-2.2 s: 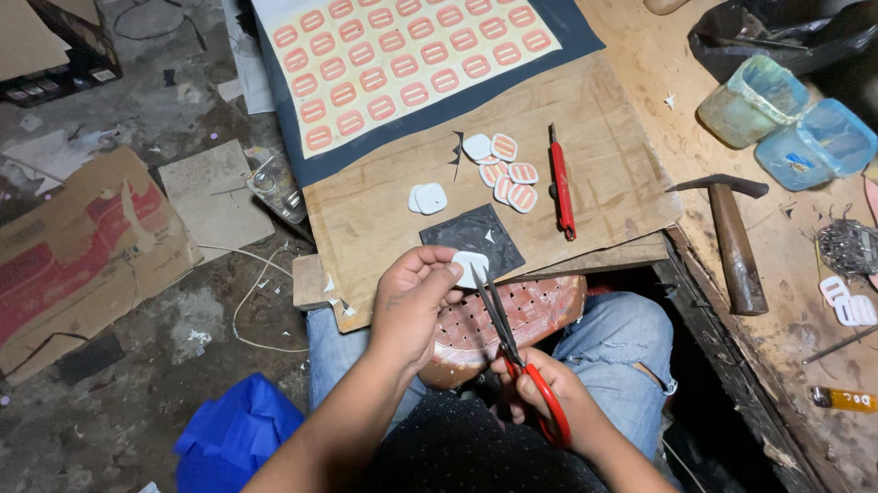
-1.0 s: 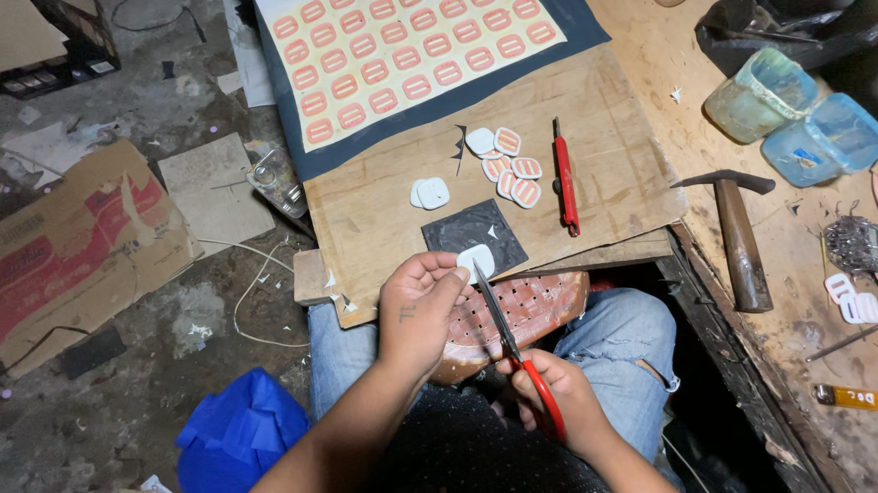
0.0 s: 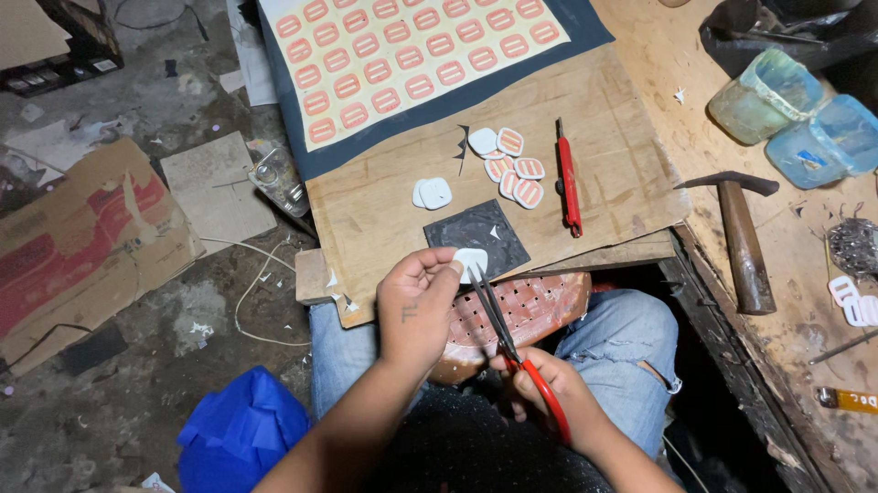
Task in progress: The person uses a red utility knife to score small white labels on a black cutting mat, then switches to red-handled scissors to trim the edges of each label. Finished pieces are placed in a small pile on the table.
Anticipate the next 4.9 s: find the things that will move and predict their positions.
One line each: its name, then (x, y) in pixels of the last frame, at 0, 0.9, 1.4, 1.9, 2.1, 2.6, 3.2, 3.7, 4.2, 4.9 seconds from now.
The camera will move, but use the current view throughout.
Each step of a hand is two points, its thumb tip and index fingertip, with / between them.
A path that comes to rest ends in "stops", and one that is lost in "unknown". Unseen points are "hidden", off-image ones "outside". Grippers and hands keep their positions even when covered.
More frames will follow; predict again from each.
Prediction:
left hand: (456, 265)/(456, 254) (454, 271)/(455, 253) (453, 273)/(455, 263) (454, 274)/(461, 266) (457, 275)/(461, 268) (454, 276)/(459, 272) (460, 276)/(458, 277) (462, 280)/(465, 277) (443, 261)/(446, 256) (445, 267)/(455, 270)
right hand: (516, 375)/(495, 365) (514, 384)/(507, 374) (505, 382)/(506, 366) (503, 381)/(515, 354) (506, 381)/(515, 361) (504, 377)/(517, 350) (508, 383)/(506, 365) (512, 384)/(508, 368) (512, 386)/(504, 364) (517, 382)/(503, 363)

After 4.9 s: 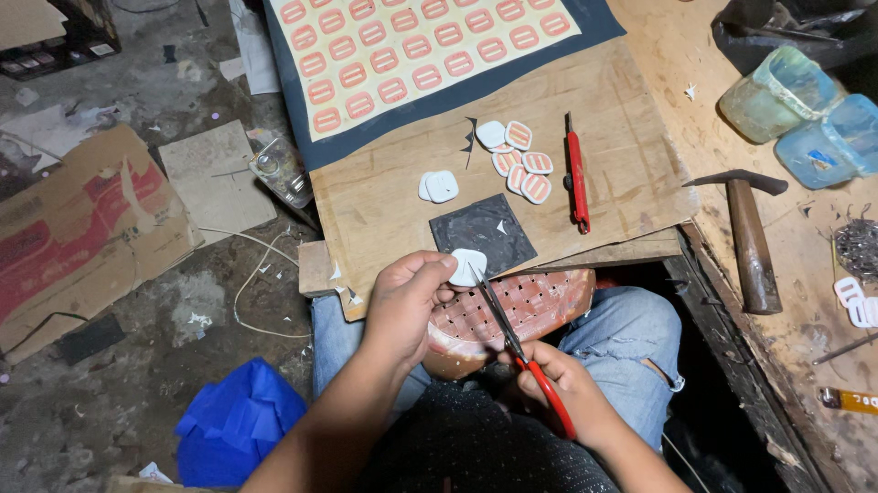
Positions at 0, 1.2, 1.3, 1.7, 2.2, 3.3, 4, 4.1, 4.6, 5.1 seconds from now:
red-handled scissors: (519, 352) (518, 356) (517, 357) (516, 347) (517, 343) (513, 356) (514, 352) (514, 353) (517, 344) (563, 315)
small white rounded label: (466, 267) (463, 264) (461, 264) (466, 266) (464, 268) (465, 269) (466, 270) (465, 269) (451, 207) (443, 180)
small white label with orange print: (516, 179) (516, 179) (516, 179) (516, 179) (516, 179) (516, 179) (516, 179) (516, 179) (516, 179) (501, 200)
left hand: (449, 261)/(459, 265) (454, 269)/(461, 257) (454, 269)/(460, 258) (462, 273)/(464, 266) (459, 274)/(461, 268) (444, 262)/(455, 263) (446, 263)/(463, 268) (447, 261)/(463, 269) (435, 208)/(431, 193) (523, 203)/(525, 184)
right hand: (518, 378)/(504, 358) (516, 382)/(507, 369) (513, 383)/(507, 367) (509, 378)/(516, 360) (511, 374)/(519, 355) (514, 384)/(500, 366) (517, 377)/(505, 370) (515, 376)/(506, 369) (517, 371)/(510, 366) (559, 341)/(538, 338)

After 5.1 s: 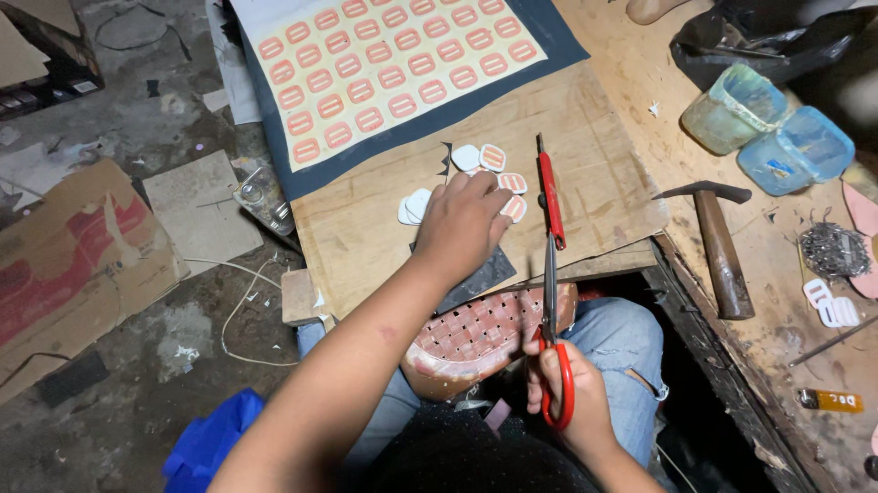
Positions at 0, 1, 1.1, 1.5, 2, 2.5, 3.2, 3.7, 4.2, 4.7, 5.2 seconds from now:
red-handled scissors: (550, 329) (508, 355) (504, 359) (503, 363) (503, 365) (497, 365) (501, 369) stops
small white label with orange print: (481, 220) (455, 258) (457, 264) (457, 274) (455, 276) (450, 286) stops
small white label with orange print: (513, 208) (477, 233) stops
left hand: (503, 221)/(504, 203) (447, 258)/(447, 233) (447, 265)/(448, 248) (449, 280)/(453, 270) (439, 275)/(446, 272) (433, 268)/(448, 283) (437, 279)/(439, 289) (433, 278)/(444, 284) (437, 284)/(449, 292) (439, 287)/(442, 279) (434, 281)/(444, 287)
right hand: (548, 355)/(527, 353) (511, 374)/(491, 367) (508, 379)/(487, 371) (498, 388)/(493, 368) (507, 383)/(486, 377) (500, 389)/(489, 383) (502, 395)/(498, 390) (511, 389)/(489, 389) stops

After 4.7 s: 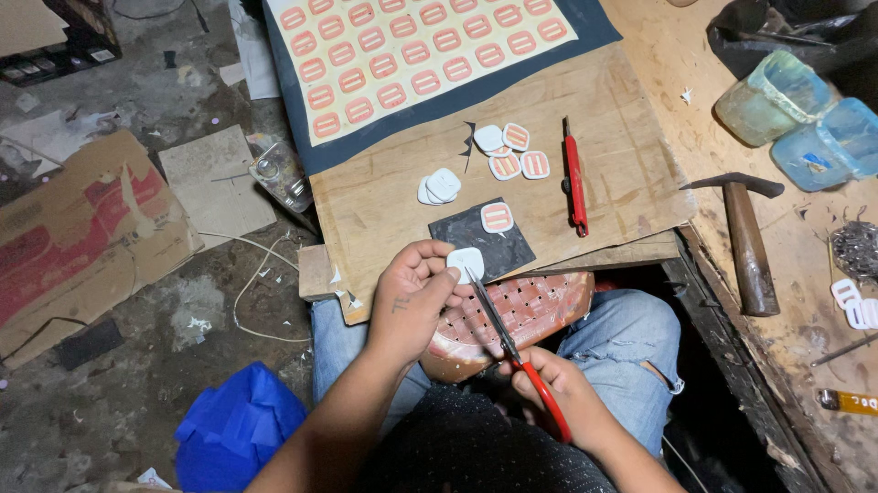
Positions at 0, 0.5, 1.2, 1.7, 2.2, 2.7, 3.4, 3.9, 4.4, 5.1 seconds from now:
right hand: (516, 378)/(507, 374) (514, 375)/(502, 371) (512, 377)/(505, 371) (511, 378)/(501, 368) (515, 378)/(501, 372) (510, 376)/(507, 361) (505, 377)/(519, 360) (505, 379)/(512, 361) stops

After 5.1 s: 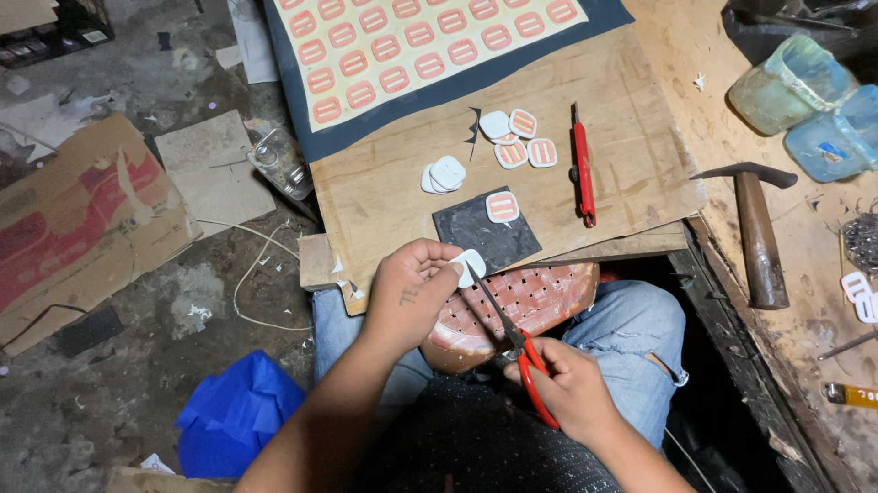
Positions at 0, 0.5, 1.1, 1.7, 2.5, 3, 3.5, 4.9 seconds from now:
left hand: (458, 269)/(461, 259) (449, 263)/(449, 240) (439, 253)/(451, 260) (443, 256)/(459, 268) (442, 256)/(452, 260) (448, 261)/(460, 263) (450, 262)/(463, 266) (446, 263)/(458, 271)
right hand: (512, 371)/(516, 355) (515, 373)/(518, 352) (516, 369)/(500, 364) stops

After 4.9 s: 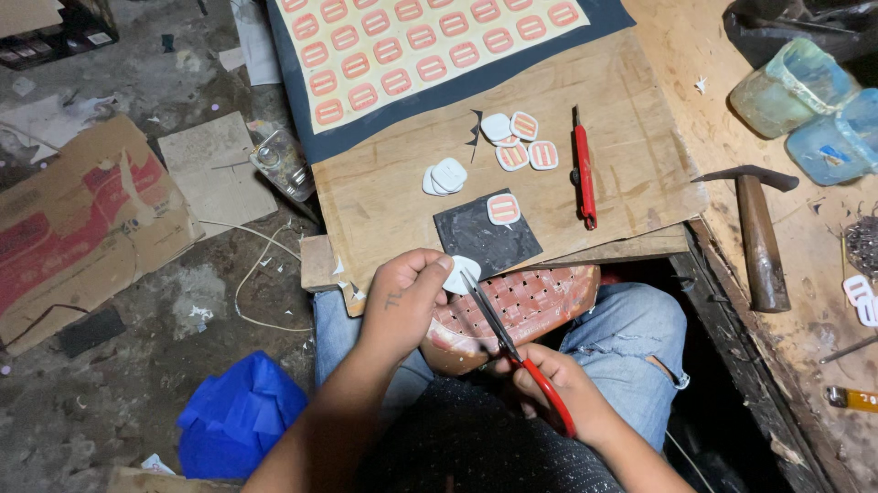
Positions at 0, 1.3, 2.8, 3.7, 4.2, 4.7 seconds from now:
red-handled scissors: (513, 353) (510, 352) (529, 336) (514, 346) stops
small white label with orange print: (461, 274) (458, 268) (462, 173) stops
small white label with orange print: (503, 208) (503, 208) (487, 236) (470, 261) stops
left hand: (447, 264)/(459, 273) (441, 254)/(452, 261) (479, 253)/(479, 229) (457, 252)/(467, 242) (455, 257)/(468, 252) (453, 259)/(460, 241)
right hand: (515, 374)/(502, 371) (508, 382)/(502, 361) (528, 358)/(512, 348) (511, 372)/(503, 358) (512, 373)/(504, 367) (511, 375)/(513, 369)

